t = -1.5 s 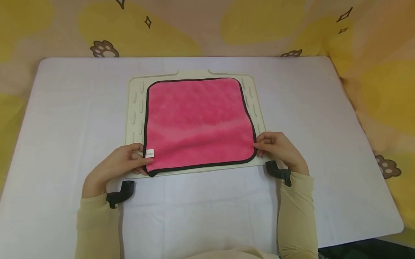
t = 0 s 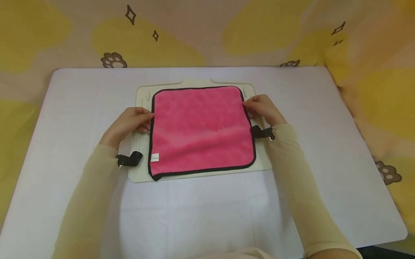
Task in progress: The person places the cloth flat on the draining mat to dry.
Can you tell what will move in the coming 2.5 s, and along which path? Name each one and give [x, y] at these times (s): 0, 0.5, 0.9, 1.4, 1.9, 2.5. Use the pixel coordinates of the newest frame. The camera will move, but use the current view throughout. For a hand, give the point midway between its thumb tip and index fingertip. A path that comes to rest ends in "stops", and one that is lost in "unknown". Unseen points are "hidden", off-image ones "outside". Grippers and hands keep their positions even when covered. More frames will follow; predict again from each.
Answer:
left hand: [151, 117] [151, 110] [148, 108] [151, 119] [148, 157] [147, 170]
right hand: [242, 105] [240, 99] [242, 97] [242, 106] [250, 140] [252, 150]

